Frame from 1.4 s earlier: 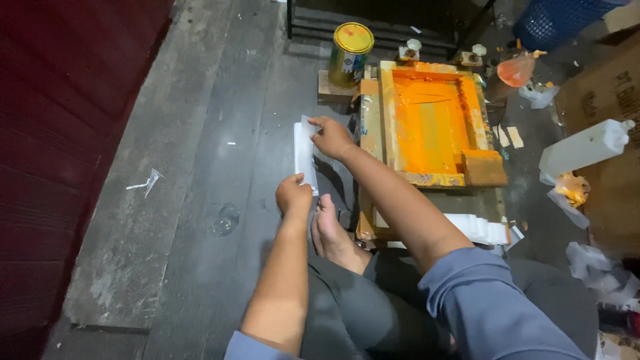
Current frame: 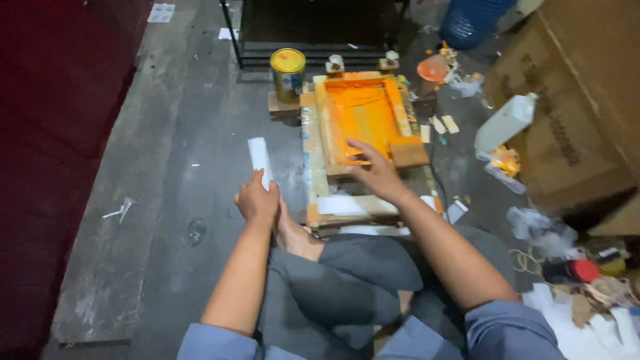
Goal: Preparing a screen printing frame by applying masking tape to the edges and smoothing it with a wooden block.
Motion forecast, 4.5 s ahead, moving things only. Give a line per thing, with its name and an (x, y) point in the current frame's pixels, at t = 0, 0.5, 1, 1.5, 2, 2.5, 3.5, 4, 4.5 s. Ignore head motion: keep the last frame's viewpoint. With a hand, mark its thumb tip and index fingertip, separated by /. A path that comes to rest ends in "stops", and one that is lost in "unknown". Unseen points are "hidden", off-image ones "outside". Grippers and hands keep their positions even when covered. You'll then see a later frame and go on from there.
translucent white plastic strip: hidden hidden (362, 201) (363, 200) (364, 198) (359, 178) (354, 177) (365, 190) (376, 201)
left hand: (272, 183)/(262, 173) (324, 196)/(323, 183) (326, 212)/(324, 189) (324, 210)/(322, 193) (321, 208)/(322, 186) (318, 166)/(312, 156) (364, 210)/(355, 181) (368, 224)/(367, 191) (374, 234)/(377, 228)
right hand: (351, 170)/(349, 140) (412, 183)/(413, 169) (395, 208)/(390, 189) (398, 206)/(394, 189) (402, 197)/(396, 185) (398, 192)/(387, 185) (365, 204)/(363, 198) (371, 195)/(370, 190) (382, 181)/(389, 180)

